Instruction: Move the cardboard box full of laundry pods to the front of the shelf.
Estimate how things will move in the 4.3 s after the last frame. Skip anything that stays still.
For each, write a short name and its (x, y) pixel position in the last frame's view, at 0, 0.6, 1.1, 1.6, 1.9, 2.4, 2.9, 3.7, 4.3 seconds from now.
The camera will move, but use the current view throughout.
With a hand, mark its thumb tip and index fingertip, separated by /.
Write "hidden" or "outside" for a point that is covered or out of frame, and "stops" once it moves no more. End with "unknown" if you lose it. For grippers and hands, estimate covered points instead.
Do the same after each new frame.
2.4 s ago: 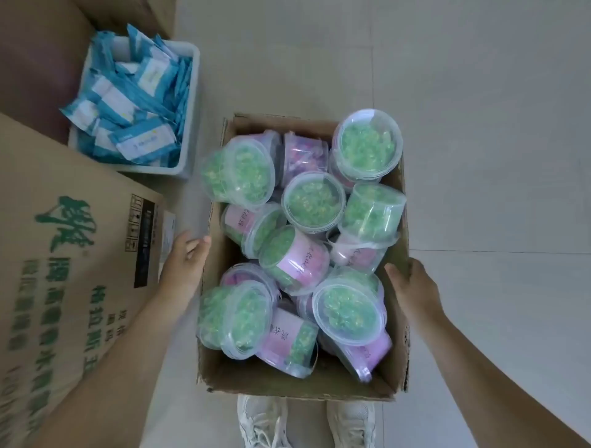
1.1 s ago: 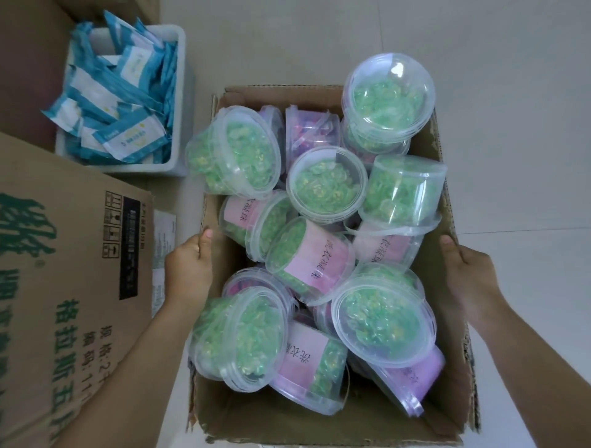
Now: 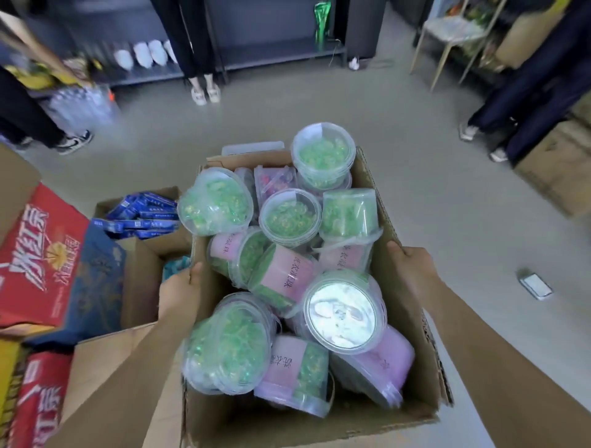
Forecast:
cardboard box of laundry pod buckets: (305, 300) (338, 227) (379, 158) (378, 117) (377, 88) (393, 52) (401, 27) (429, 5) outside
left hand: (196, 261)/(197, 277) (243, 165)/(241, 190) (307, 94)/(308, 112) (320, 58)/(319, 77) (332, 29)/(329, 38) (359, 3)/(357, 5) outside outside outside
right hand: (390, 240)/(393, 263) (448, 168)/(461, 189) (472, 98)/(479, 113) (451, 61)/(461, 65) (447, 38)/(453, 40) (454, 10)/(454, 15) outside outside outside

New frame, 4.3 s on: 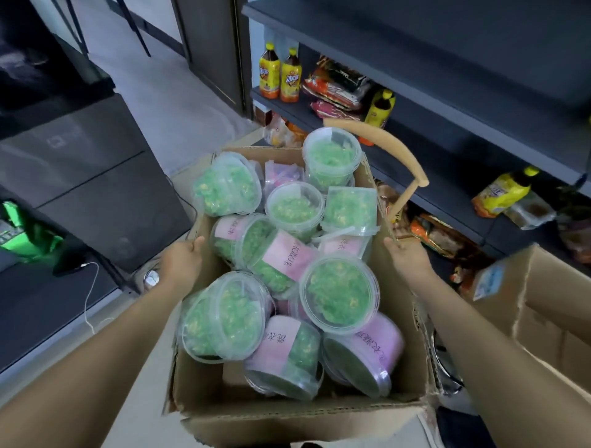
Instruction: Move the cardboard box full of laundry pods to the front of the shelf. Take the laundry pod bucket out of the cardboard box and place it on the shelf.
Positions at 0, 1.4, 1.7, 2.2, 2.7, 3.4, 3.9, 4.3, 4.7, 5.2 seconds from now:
cardboard box of laundry pod buckets: (295, 282) (327, 193) (327, 196) (331, 199) (319, 200) stops
left hand: (197, 234)/(195, 264) (279, 211)/(291, 216) (282, 209)/(292, 219) (284, 210)/(291, 220) (274, 185)/(262, 190) (259, 50)/(254, 41) (346, 1)/outside (346, 27)/(353, 8) (317, 72)/(324, 62) (303, 111)/(302, 105)
right hand: (387, 238)/(399, 260) (349, 155)/(356, 159) (350, 157)/(356, 163) (354, 159)/(358, 169) (360, 138)/(364, 137) (374, 78)/(395, 69) (426, 45)/(450, 35) (400, 61)/(420, 56) (356, 101)/(370, 107) (332, 142)/(343, 151)

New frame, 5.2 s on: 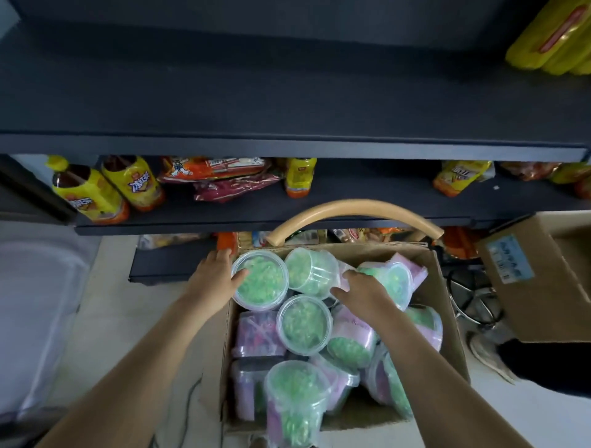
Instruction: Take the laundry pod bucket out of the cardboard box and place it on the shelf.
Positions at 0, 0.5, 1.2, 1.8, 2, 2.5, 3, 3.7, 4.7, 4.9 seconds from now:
clear bucket of green pods with pink label: (260, 280) (263, 281) (250, 286) (251, 287) (253, 283) (250, 265) (228, 60) hidden outside outside
clear bucket of green pods with pink label: (304, 324) (304, 324) (304, 325) (300, 324) (298, 323) (331, 280) (435, 109) hidden outside outside
left hand: (247, 267)/(228, 248) (258, 265)/(247, 261) (237, 271)/(231, 271) (240, 272)/(234, 271) (242, 268)/(237, 266) (230, 248)/(225, 251) outside/(186, 47) unknown
right hand: (332, 285)/(344, 277) (337, 282)/(338, 292) (312, 310)/(328, 318) (299, 320)/(318, 302) (300, 324)/(311, 308) (355, 273)/(348, 274) (522, 62)/(470, 73) unknown

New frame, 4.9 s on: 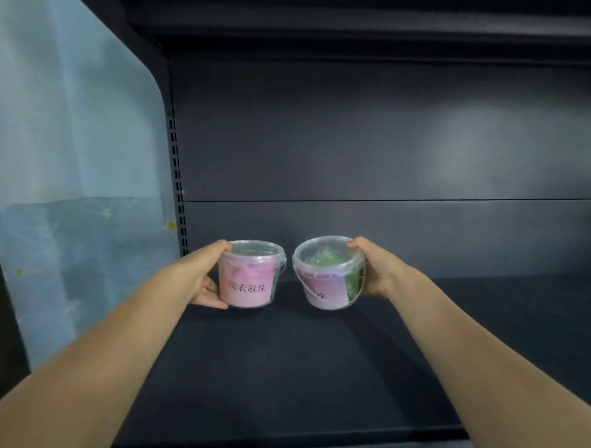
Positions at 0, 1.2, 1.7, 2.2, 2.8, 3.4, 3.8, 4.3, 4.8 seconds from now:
clear bucket of green pods with pink label: (329, 272) (310, 282) (308, 279) (307, 275) stops
left hand: (236, 250)/(222, 267) (239, 258)/(228, 245) (250, 278)/(252, 259) (246, 275)/(249, 257) (248, 275)/(250, 258) (273, 266)/(267, 249) (364, 312)/(341, 285) outside unknown
right hand: (341, 248)/(337, 255) (302, 261)/(321, 251) (303, 277)/(307, 266) (315, 277)/(310, 265) (305, 272)/(309, 263) (332, 269)/(340, 253) (499, 304)/(481, 260) outside unknown

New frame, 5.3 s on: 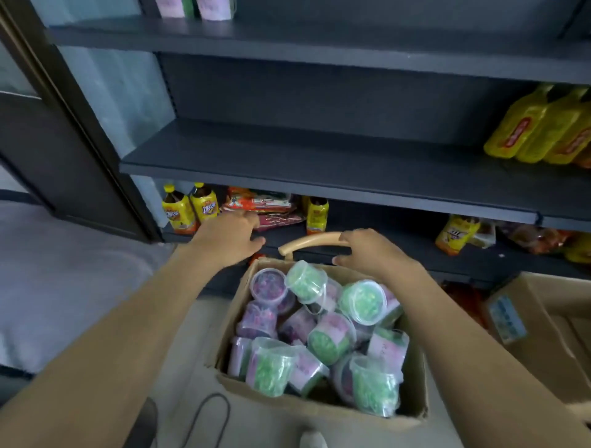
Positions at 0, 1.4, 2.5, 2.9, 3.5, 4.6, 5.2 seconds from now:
clear bucket of green pods with purplish-pink label: (271, 367) (267, 334) (247, 331) (200, 281) (104, 77) outside outside
clear bucket of green pods with pale pink label: (307, 370) (307, 370) (289, 362) (277, 318) (249, 140) (212, 1) (213, 13)
left hand: (264, 234)/(256, 221) (257, 321)/(256, 323) (234, 318)/(238, 314) (191, 275)/(197, 275) (119, 79)/(125, 90) outside outside
right hand: (332, 257)/(341, 247) (327, 339)/(331, 350) (291, 366)/(297, 365) (290, 314)/(298, 313) (266, 111)/(269, 116) outside outside

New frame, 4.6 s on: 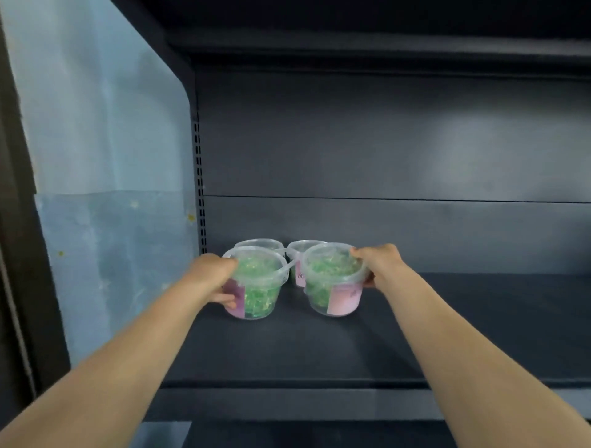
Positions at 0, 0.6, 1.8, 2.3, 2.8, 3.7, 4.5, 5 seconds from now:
clear bucket of green pods with pale pink label: (333, 279) (327, 286) (322, 285) (321, 287) (318, 286) (323, 288) stops
left hand: (234, 267)/(227, 272) (242, 255)/(240, 242) (246, 281)/(251, 268) (252, 278)/(257, 262) (253, 280)/(259, 271) (270, 268)/(265, 257) outside unknown
right hand: (347, 254)/(353, 256) (337, 252)/(345, 248) (318, 279)/(326, 267) (318, 280)/(324, 271) (313, 279)/(324, 269) (355, 288)/(369, 278) outside unknown

